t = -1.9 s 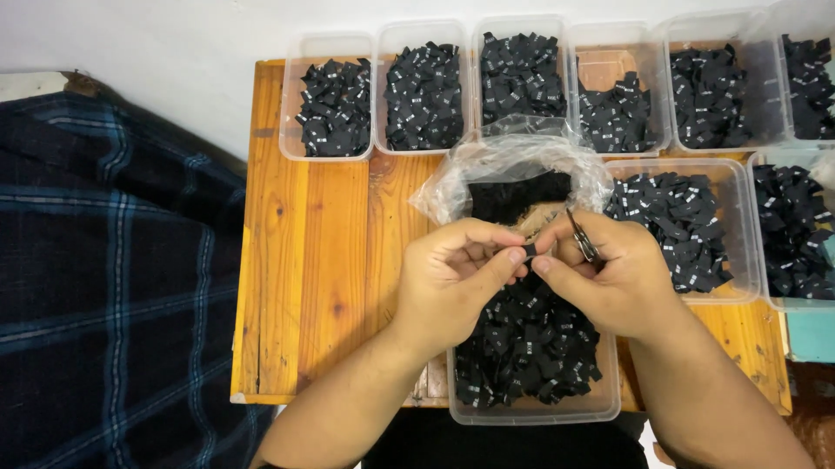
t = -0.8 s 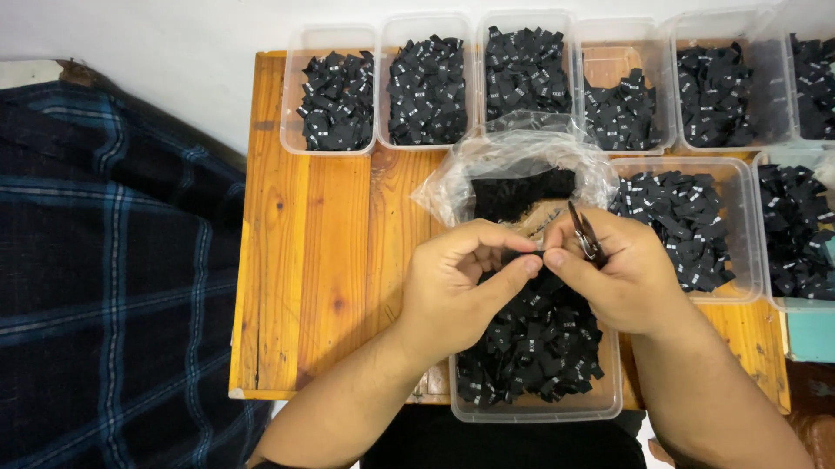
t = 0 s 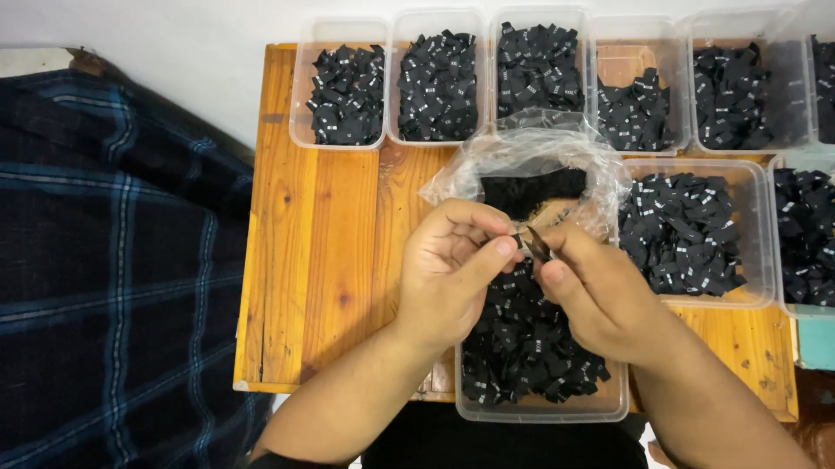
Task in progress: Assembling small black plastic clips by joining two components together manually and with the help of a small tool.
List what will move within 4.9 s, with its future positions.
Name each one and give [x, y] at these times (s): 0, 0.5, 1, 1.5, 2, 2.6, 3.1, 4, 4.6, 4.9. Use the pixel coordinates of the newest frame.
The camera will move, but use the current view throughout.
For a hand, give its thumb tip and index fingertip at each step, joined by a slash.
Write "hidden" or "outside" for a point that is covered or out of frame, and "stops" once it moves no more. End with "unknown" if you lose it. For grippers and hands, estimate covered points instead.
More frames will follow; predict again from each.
black thread snips: [538, 246] [538, 253] [538, 254] [538, 255] [537, 254] [537, 252] [534, 251] [536, 251] [536, 247] [586, 224]
left hand: [512, 238]/[503, 225] [520, 245]/[511, 230] [519, 245]/[509, 230] [520, 247]/[510, 234] [520, 249]/[509, 236] [521, 250]/[511, 237] [518, 247]/[508, 235] [525, 252]/[512, 239] [523, 252]/[514, 239] [530, 247]/[527, 232]
right hand: [549, 255]/[528, 265] [545, 265]/[523, 271] [546, 265]/[529, 273] [550, 266]/[530, 281] [550, 267]/[532, 279] [547, 265]/[532, 278] [541, 262]/[528, 273] [545, 259]/[536, 277] [549, 257]/[536, 278] [601, 227]/[561, 253]

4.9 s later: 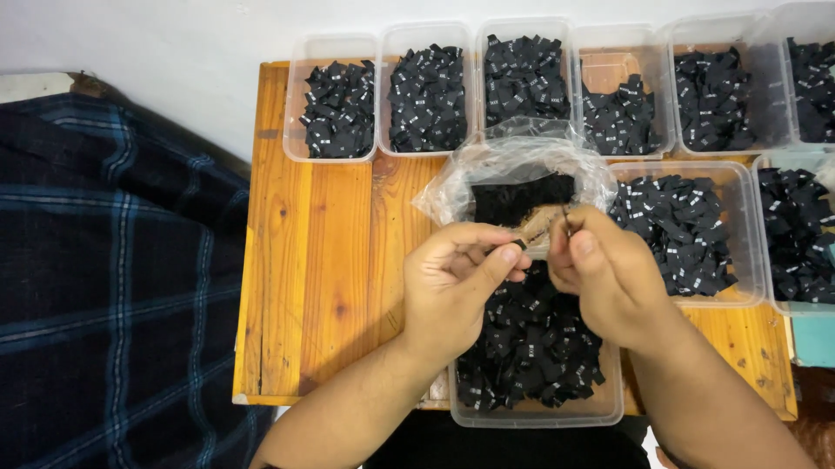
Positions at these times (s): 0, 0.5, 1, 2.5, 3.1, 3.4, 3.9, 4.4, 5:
black thread snips: [569, 227] [585, 237] [635, 240] [631, 246] [642, 242] [622, 253] [641, 244] [624, 241] [610, 246]
small black fabric label: hidden hidden hidden hidden hidden [550, 255] [554, 229] [545, 235] [541, 242]
left hand: [515, 250]/[512, 236] [493, 241]/[514, 212] [508, 252]/[525, 217] [530, 298]/[534, 296] [531, 295]/[530, 292] [550, 266]/[550, 261] [555, 236]/[555, 207] [548, 238]/[543, 217] [563, 244]/[572, 224]
right hand: [583, 229]/[547, 256] [543, 242]/[542, 221] [580, 226]/[583, 217] [589, 253]/[565, 240] [591, 252]/[575, 238] [568, 258]/[554, 247] [578, 245]/[570, 217] [556, 235]/[556, 223] [556, 242]/[558, 237]

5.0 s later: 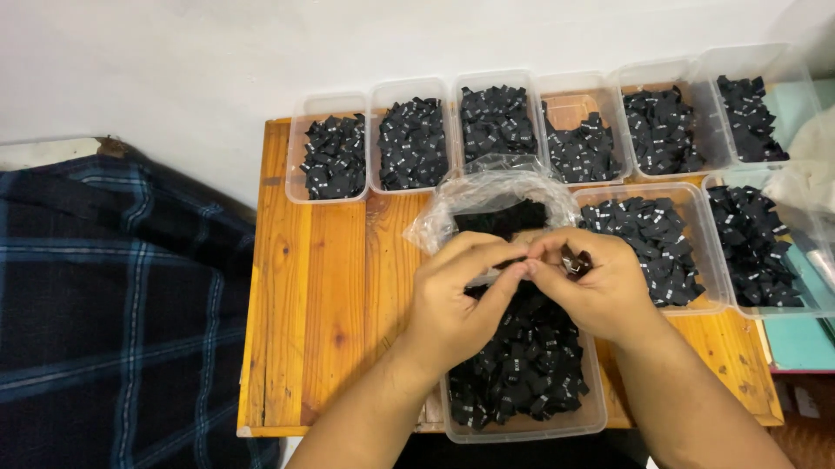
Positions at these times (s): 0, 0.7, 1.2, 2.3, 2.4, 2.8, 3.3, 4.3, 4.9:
black thread snips: [575, 263] [575, 257] [534, 257] [515, 271] [516, 271] [517, 273] [518, 272] [562, 256] [562, 251]
small black fabric label: [511, 262] [514, 253] [489, 255] [494, 262] [494, 263] [495, 266] [499, 265] [511, 261] [484, 246]
left hand: [526, 261]/[531, 244] [512, 254]/[513, 247] [480, 250]/[496, 259] [490, 265]/[502, 271] [492, 265]/[504, 271] [495, 268]/[502, 273] [495, 264]/[501, 267] [508, 255]/[508, 249] [491, 258]/[487, 226]
right hand: [529, 263]/[530, 258] [529, 253]/[526, 247] [535, 267]/[517, 281] [522, 282]/[518, 296] [521, 281]/[519, 296] [523, 282]/[521, 298] [528, 278]/[527, 299] [520, 263]/[517, 258] [516, 258]/[514, 251]

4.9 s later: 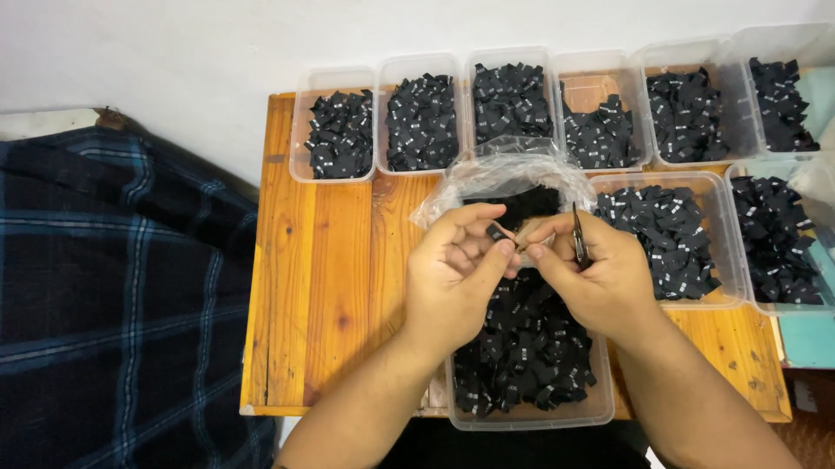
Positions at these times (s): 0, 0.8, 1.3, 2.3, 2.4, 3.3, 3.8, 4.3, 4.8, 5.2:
black thread snips: [579, 240] [588, 241] [586, 239] [536, 248] [531, 251] [529, 251] [529, 252] [526, 249] [532, 246] [530, 240]
small black fabric label: [498, 232] [528, 248] [532, 251] [505, 233] [505, 233] [504, 240] [505, 241] [503, 238] [504, 234] hidden
left hand: [505, 245]/[502, 211] [524, 255]/[518, 247] [535, 260]/[525, 250] [504, 239]/[510, 232] [504, 237]/[510, 233] [501, 239]/[507, 234] [505, 241]/[511, 236] [501, 239]/[509, 234] [501, 236]/[507, 228] [483, 232]/[486, 206]
right hand: [530, 245]/[529, 237] [539, 251]/[538, 238] [545, 247]/[543, 243] [535, 261]/[528, 255] [537, 263]/[530, 265] [533, 262]/[529, 268] [534, 263]/[529, 271] [534, 260]/[527, 272] [546, 254]/[530, 268] [526, 248]/[530, 240]

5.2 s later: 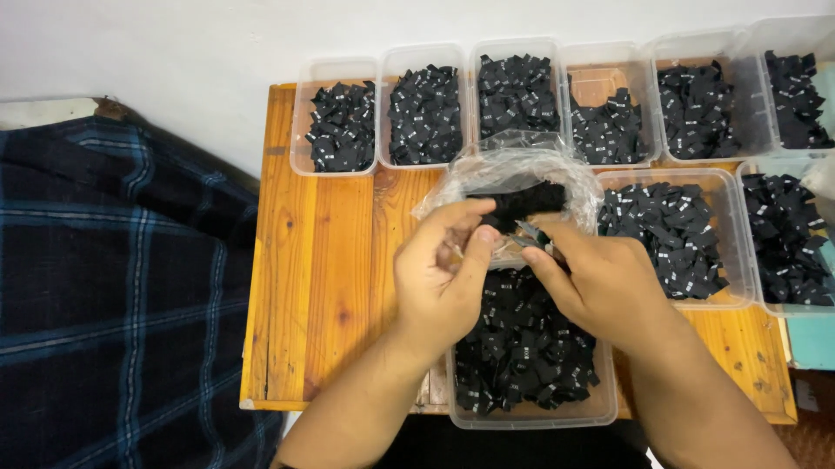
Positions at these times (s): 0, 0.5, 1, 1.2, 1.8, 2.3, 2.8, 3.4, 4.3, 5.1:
black thread snips: [535, 236] [547, 242] [568, 237] [569, 239] [637, 185] [718, 166] [615, 237] [597, 227] [618, 219] [622, 218]
small black fabric label: hidden hidden hidden [518, 239] [581, 201] hidden hidden hidden hidden hidden
small black fabric label: hidden hidden hidden hidden [482, 240] [499, 238] [482, 244] [536, 240] hidden hidden
left hand: [487, 227]/[491, 201] [494, 231]/[535, 221] [503, 235]/[501, 182] [516, 246]/[513, 186] [512, 239]/[506, 239] [520, 235]/[523, 219] [526, 249]/[520, 226] [515, 246]/[525, 237] [417, 167]/[406, 118] [470, 301]/[456, 292]
right hand: [531, 245]/[536, 236] [527, 247]/[537, 222] [538, 243]/[543, 223] [540, 241]/[542, 229] [602, 199]/[608, 205] [679, 175]/[688, 195] [576, 235]/[575, 233] [561, 236]/[558, 240] [576, 220]/[574, 192] [582, 215]/[574, 200]

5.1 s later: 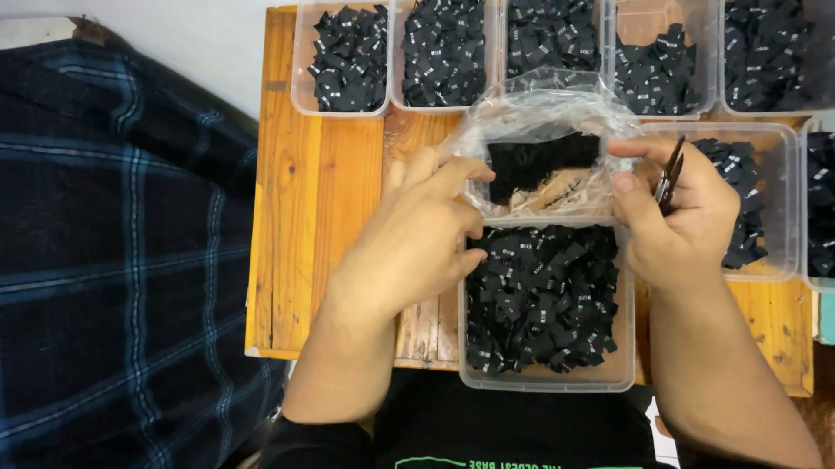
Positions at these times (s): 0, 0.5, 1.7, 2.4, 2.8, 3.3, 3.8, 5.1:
black thread snips: [669, 176] [644, 208] [644, 238] [637, 219] [638, 219] [636, 217] [631, 215] [603, 200]
small black fabric label: hidden [515, 215] [544, 207] [548, 206] [559, 214] [566, 220] [554, 217] [551, 213]
left hand: [487, 261]/[473, 251] [504, 218]/[493, 223] [544, 218]/[530, 164] [540, 213]/[536, 203] [551, 220]/[540, 214] [559, 227]/[553, 219] [569, 226]/[571, 204] [546, 220]/[549, 211]
right hand: [622, 171]/[615, 153] [598, 211]/[588, 187] [587, 218]/[584, 212] [587, 212]/[575, 205] [584, 217]/[577, 210] [579, 217]/[579, 219] [582, 214]/[583, 222] [622, 216]/[572, 196]

